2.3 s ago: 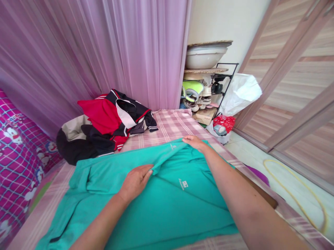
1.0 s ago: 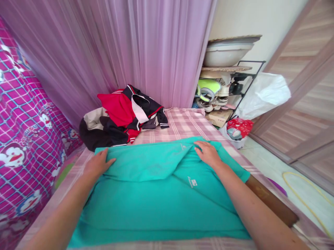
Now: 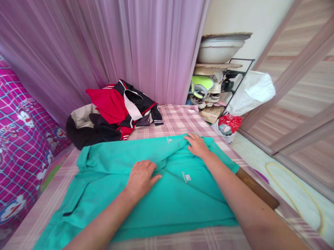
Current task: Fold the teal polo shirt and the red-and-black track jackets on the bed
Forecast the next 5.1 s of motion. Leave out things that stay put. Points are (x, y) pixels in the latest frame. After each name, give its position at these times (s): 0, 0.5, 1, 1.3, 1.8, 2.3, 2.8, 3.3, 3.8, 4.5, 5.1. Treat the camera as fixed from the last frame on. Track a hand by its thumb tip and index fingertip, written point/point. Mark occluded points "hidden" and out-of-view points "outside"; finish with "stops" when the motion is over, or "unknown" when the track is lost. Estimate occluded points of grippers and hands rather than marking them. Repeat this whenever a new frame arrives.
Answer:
teal polo shirt: (151, 187) (153, 187) (153, 187) (153, 187) (153, 188) (152, 188) (152, 189) (149, 188) (152, 188) (153, 189) (159, 189)
left hand: (157, 172)/(153, 168) (152, 162)/(154, 162) (163, 178)/(165, 175) (162, 164)/(163, 154) (165, 175)/(167, 164) (125, 159)/(123, 149) (127, 158)/(124, 148) (127, 158)/(124, 148) (127, 158)/(124, 148) (128, 158)/(124, 148) (114, 160)/(108, 150)
right hand: (188, 145)/(183, 138) (187, 143)/(182, 138) (190, 142)/(185, 142) (189, 141)/(185, 140) (167, 152)/(167, 144) (161, 146)/(161, 138) (174, 146)/(176, 139) (163, 147)/(165, 140) (167, 155)/(168, 148) (153, 154)/(155, 146) (155, 150)/(157, 141)

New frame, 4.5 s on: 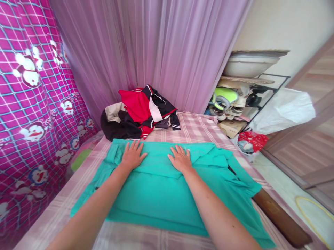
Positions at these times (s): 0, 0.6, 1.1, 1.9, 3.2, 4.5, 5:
teal polo shirt: (164, 186) (171, 188) (172, 185) (172, 186) (174, 187) (189, 185) (185, 182)
left hand: (146, 153)/(143, 143) (133, 152)/(129, 143) (128, 147)/(129, 142) (116, 155)/(106, 159) (119, 146)/(118, 146) (177, 147)/(171, 143) (148, 143)/(146, 142)
right hand: (169, 153)/(171, 147) (171, 150)/(174, 142) (174, 157)/(176, 150) (175, 157)/(177, 150) (137, 189)/(140, 184) (185, 151)/(180, 145) (210, 158)/(212, 151)

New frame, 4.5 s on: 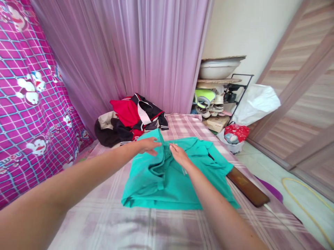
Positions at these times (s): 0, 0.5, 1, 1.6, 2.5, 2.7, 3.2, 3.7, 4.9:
teal polo shirt: (175, 175) (173, 174) (175, 178) (167, 159) (175, 169) (174, 169) (173, 169) (171, 161) (172, 162)
left hand: (161, 144)/(158, 141) (139, 144)/(137, 144) unknown
right hand: (170, 146)/(166, 142) (192, 150)/(194, 144) (204, 151)/(209, 149) (177, 120)/(178, 114) (195, 145)/(194, 139) (197, 152)/(197, 155) (201, 170)/(196, 160) (190, 153)/(189, 148) (193, 159)/(191, 150)

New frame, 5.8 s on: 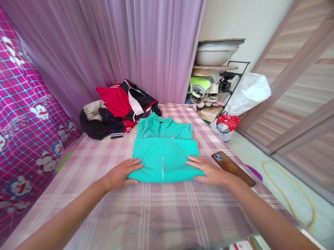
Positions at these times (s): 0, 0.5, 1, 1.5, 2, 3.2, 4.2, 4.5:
teal polo shirt: (164, 151) (169, 159) (166, 161) (163, 163) (161, 160) stops
left hand: (136, 183)/(143, 166) (144, 178)/(147, 170) (159, 153)/(158, 145) (159, 151)/(159, 145) (144, 128)/(142, 124) (166, 125)/(168, 120) (138, 129)/(135, 127) (135, 129)/(133, 128)
right hand: (195, 179)/(185, 162) (198, 169)/(192, 165) (174, 147)/(175, 142) (169, 126)/(167, 126) (174, 126)/(171, 127) (182, 124)/(180, 124) (170, 132)/(173, 128) (171, 132)/(173, 128)

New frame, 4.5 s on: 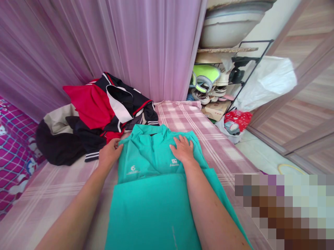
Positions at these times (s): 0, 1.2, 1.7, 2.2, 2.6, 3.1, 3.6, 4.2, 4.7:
teal polo shirt: (159, 190) (160, 193) (162, 192) (160, 193) (160, 193) (160, 195) (163, 192) (166, 192) (166, 191)
left hand: (121, 145)/(119, 141) (142, 158)/(140, 147) (157, 181)/(160, 165) (154, 172)/(152, 159) (154, 170)/(153, 160) (153, 170)/(154, 163) (152, 168)/(154, 163) (123, 181)/(119, 172) (119, 191)/(115, 188)

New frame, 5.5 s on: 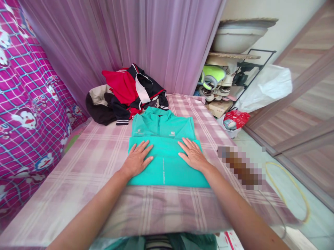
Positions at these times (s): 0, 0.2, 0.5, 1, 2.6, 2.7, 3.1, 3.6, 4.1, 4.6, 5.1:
teal polo shirt: (164, 149) (164, 148) (164, 148) (166, 151) hidden (164, 136) (162, 138) (163, 138) (162, 141) (162, 141) (164, 140)
left hand: (151, 158)/(152, 147) (142, 160)/(143, 153) (129, 162)/(137, 161) (122, 188)/(133, 164) unknown
right hand: (179, 154)/(177, 143) (191, 159)/(186, 152) (205, 165)/(193, 158) (212, 187)/(200, 167) unknown

